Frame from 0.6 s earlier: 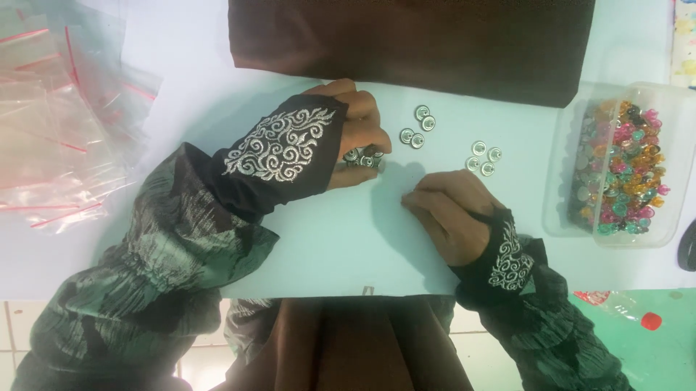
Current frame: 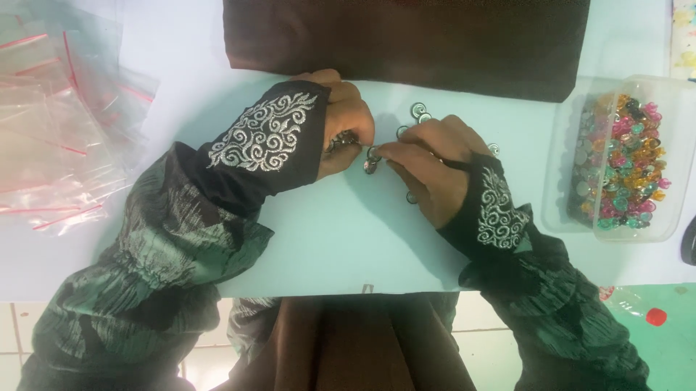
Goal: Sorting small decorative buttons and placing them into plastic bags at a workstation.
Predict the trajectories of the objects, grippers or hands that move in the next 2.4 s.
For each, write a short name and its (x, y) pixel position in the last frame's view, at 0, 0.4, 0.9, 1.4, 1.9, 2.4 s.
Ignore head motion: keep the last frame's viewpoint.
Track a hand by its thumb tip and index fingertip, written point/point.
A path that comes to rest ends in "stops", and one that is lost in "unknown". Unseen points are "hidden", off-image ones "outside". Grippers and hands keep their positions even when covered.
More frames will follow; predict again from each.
small silver button: (371, 164) (369, 164) (369, 164) (354, 151) (407, 170) (408, 172)
left hand: (360, 144)/(359, 146) (358, 145)/(362, 141) (361, 144)/(372, 140) (347, 125)/(365, 127) (384, 148)/(377, 152) (380, 131)/(381, 155)
right hand: (397, 158)/(384, 154) (403, 181)/(402, 174) (460, 186)/(454, 176) (365, 181)/(361, 165) (414, 181)/(403, 172) (422, 186)/(418, 178)

